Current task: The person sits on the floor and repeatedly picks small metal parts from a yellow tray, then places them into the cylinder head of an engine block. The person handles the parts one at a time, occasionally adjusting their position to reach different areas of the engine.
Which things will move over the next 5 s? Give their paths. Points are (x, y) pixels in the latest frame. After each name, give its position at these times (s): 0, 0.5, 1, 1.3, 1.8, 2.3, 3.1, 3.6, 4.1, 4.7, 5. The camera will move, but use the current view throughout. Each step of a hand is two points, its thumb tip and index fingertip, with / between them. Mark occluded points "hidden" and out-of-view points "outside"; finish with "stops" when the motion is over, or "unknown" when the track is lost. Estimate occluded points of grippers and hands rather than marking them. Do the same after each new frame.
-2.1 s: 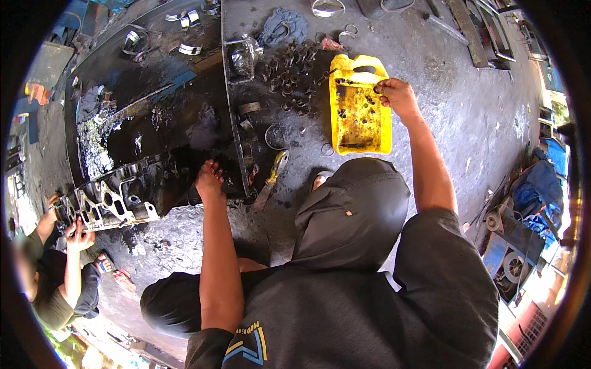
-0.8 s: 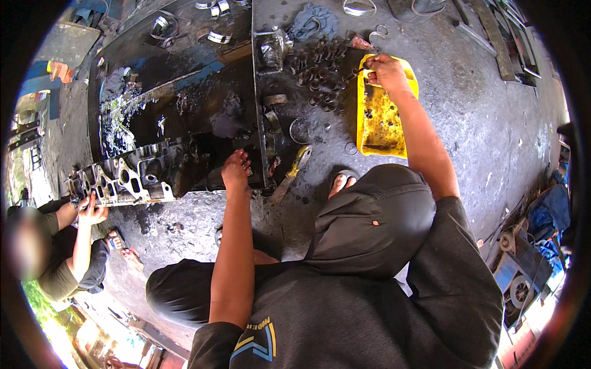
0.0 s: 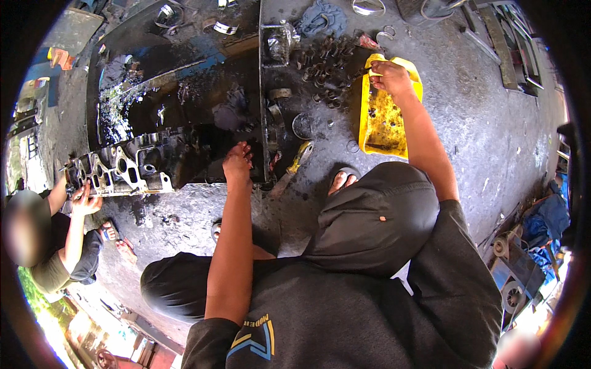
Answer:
yellow cut-open jerrycan tray: (390, 109) (394, 107) outside outside (128, 51) (177, 54) (175, 45) (172, 49) (183, 56) (176, 57) (176, 53)
bunch of small oily metal parts: (385, 120) (385, 113) (367, 24) (182, 55) (139, 124) (158, 116) (190, 105) (188, 111) (198, 117) (189, 122) (192, 118)
left hand: (238, 146)/(245, 142) (251, 131)/(256, 129) (251, 85)/(257, 81) (134, 98)/(165, 86) (130, 119)/(142, 106) (145, 110)/(161, 106) (140, 98)/(160, 90) (140, 100)/(162, 93) (160, 96)/(173, 89) (149, 99)/(167, 91) (148, 96)/(170, 90)
right hand: (375, 66)/(370, 64) (427, 117)/(427, 117) (439, 25)/(433, 28) outside (201, 19)/(212, 12) (172, 124)/(159, 116) (207, 58)/(201, 56) (225, 72)/(223, 66) (164, 75)/(166, 77) (164, 87)/(163, 86) (165, 89)/(165, 85)

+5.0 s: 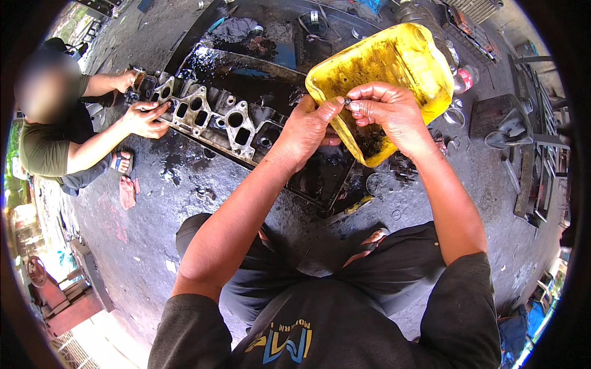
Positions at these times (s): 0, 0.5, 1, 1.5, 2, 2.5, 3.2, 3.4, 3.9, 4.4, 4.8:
yellow cut-open jerrycan tray: (380, 89) (383, 92) (384, 91) (397, 95) (384, 94) (381, 105) (382, 136) (358, 185) (324, 228) (331, 231) (331, 231)
bunch of small oily metal parts: (370, 143) (371, 145) (372, 144) (381, 151) (375, 147) (358, 155) (373, 177) (338, 219) hidden hidden hidden
small dark valve stem seal: (348, 101) (349, 102) (348, 101) (354, 101) hidden hidden hidden hidden (376, 95) (348, 133) (337, 138)
left hand: (341, 96)/(338, 101) (342, 96)/(339, 101) (341, 96)/(340, 103) (349, 98)/(350, 104) (344, 100)/(342, 104) (331, 101)/(325, 96) (337, 153)/(339, 149) (311, 204)/(310, 191) (283, 228)/(283, 222) (311, 190)/(315, 184) (326, 140)/(334, 134)
right hand: (354, 104)/(350, 98) (356, 103)/(350, 98) (354, 102)/(350, 98) (353, 106)/(346, 102) (374, 104)/(371, 96) (358, 114)/(358, 105) (421, 92)/(422, 89) (416, 104)/(418, 102) (381, 108)/(382, 103) (361, 138)/(356, 127) (348, 146)/(347, 135)

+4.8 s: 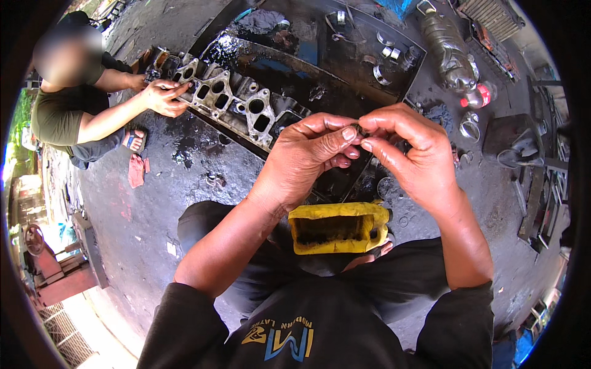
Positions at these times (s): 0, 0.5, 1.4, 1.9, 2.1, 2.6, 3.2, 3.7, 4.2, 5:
yellow cut-open jerrycan tray: (338, 228) (338, 228) (338, 228) (341, 229) (343, 229) (362, 204) (377, 137) (352, 118) (371, 107) (375, 113)
bunch of small oily metal parts: hidden hidden hidden hidden hidden (356, 226) (382, 181) hidden hidden hidden
small dark valve stem seal: (358, 131) (353, 128) (378, 134) (387, 136) (399, 129) (442, 127) hidden hidden hidden hidden
left hand: (347, 132)/(355, 127) (339, 131)/(348, 123) (343, 118)/(355, 127) (322, 226)/(317, 203) (319, 215)/(321, 201) (323, 192)/(320, 183) (330, 110)/(317, 107) (305, 92)/(301, 92) (318, 92)/(312, 100) (325, 98)/(321, 105)
right hand: (369, 140)/(369, 128) (366, 136)/(366, 123) (366, 129)/(367, 118) (394, 142)/(393, 134) (408, 137)/(410, 136) (445, 135)/(445, 132) (405, 146)/(398, 135) (358, 184)/(357, 179) (370, 179)/(368, 166) (362, 183)/(368, 184)

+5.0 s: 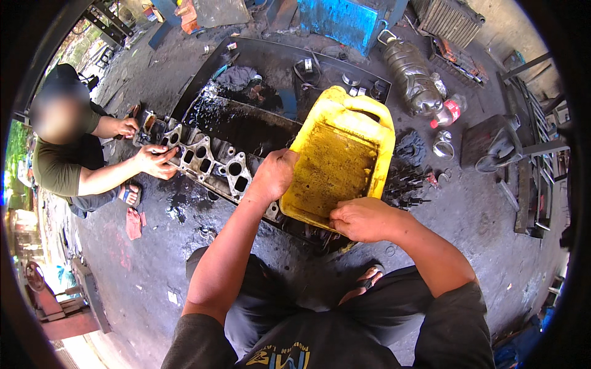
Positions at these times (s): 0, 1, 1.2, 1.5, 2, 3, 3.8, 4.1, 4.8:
yellow cut-open jerrycan tray: (339, 161) (339, 173) (340, 176) (338, 173) (329, 179) (331, 188) (333, 170) (340, 179) (339, 258)
bunch of small oily metal parts: hidden hidden (354, 211) (362, 180) (354, 198) (340, 228) (359, 167) (371, 164) (380, 160)
left hand: (293, 154)/(293, 159) (294, 160)/(295, 157) (298, 152)/(298, 154) (297, 153)/(295, 153) (292, 152)/(291, 150) (295, 155)/(296, 153) (296, 157)/(294, 156) (302, 172)/(299, 169) (321, 243)/(319, 232)
right hand: (335, 226)/(342, 226) (333, 219)/(334, 218) (330, 205)/(325, 202) (347, 170)/(344, 172) (352, 216)/(347, 211) (346, 240)/(337, 235) (365, 152)/(347, 154) (382, 146)/(361, 149) (387, 139)/(374, 146)

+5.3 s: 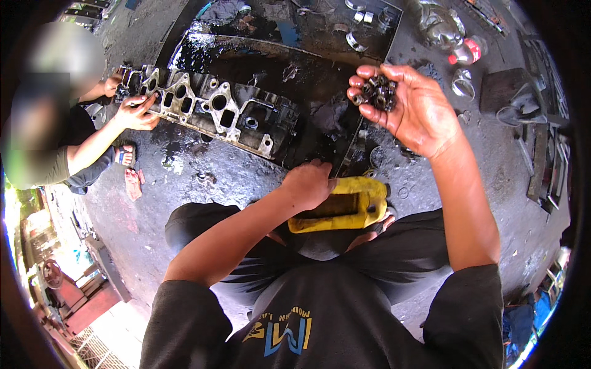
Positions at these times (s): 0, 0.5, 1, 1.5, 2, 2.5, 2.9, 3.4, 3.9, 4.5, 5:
yellow cut-open jerrycan tray: (338, 205) (328, 211) stops
bunch of small oily metal parts: (377, 93) (311, 109) (286, 100) (301, 111) (306, 116) (295, 117) (294, 122) (296, 124) (300, 126) (305, 124) (320, 112)
small dark valve stem seal: hidden hidden hidden (312, 100) (324, 79) (316, 79) (319, 82) (321, 86) (317, 97) hidden hidden
left hand: (336, 179)/(329, 165) (302, 83)/(322, 76) (262, 68)/(293, 60) (290, 77)/(324, 73) (301, 81)/(317, 83) (297, 80)/(305, 79) (302, 86)/(309, 85) (305, 87)/(315, 90) (304, 95)/(309, 97) (306, 93)/(312, 97) (325, 101)/(325, 93)
right hand: (390, 66)/(366, 72) (322, 87)/(304, 81) (337, 95)/(327, 78) (324, 110)/(321, 93) (332, 91)/(327, 70) (336, 87)/(331, 73) (338, 88)/(331, 74) (336, 91)/(337, 81) (334, 100)/(333, 94) (319, 92)/(315, 93) (336, 107)/(314, 110)

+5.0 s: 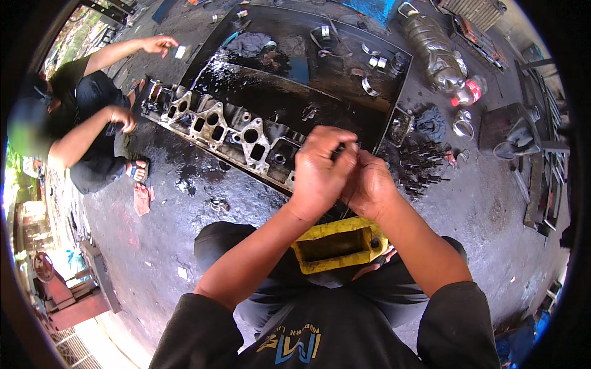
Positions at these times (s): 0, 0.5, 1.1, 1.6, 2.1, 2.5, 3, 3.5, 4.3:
yellow cut-open jerrycan tray: (338, 244) (338, 244) (338, 244) (343, 242) (346, 186) (247, 82) (247, 83) (299, 90) (340, 125)
bunch of small oily metal parts: (345, 155) (355, 146) hidden hidden hidden hidden hidden hidden hidden
dark grey oily rag: hidden hidden (342, 158) (342, 158) (342, 158) (342, 158) (350, 138) (310, 79) (327, 91)
left hand: (351, 146)/(352, 139) (362, 151)/(358, 134) (358, 231)/(368, 212) (373, 228)/(393, 217) (303, 153)/(315, 102) (189, 87)/(158, 86) (202, 92)/(165, 92) (253, 99)/(221, 83) (302, 112)/(269, 90)
right hand: (356, 151)/(337, 152) (364, 129)/(353, 131) (413, 84)/(404, 87) (403, 100)/(405, 104) (408, 110)/(403, 107) (345, 166)/(343, 137) (352, 148)/(358, 130) (310, 81)/(332, 70) (316, 88)/(336, 85)

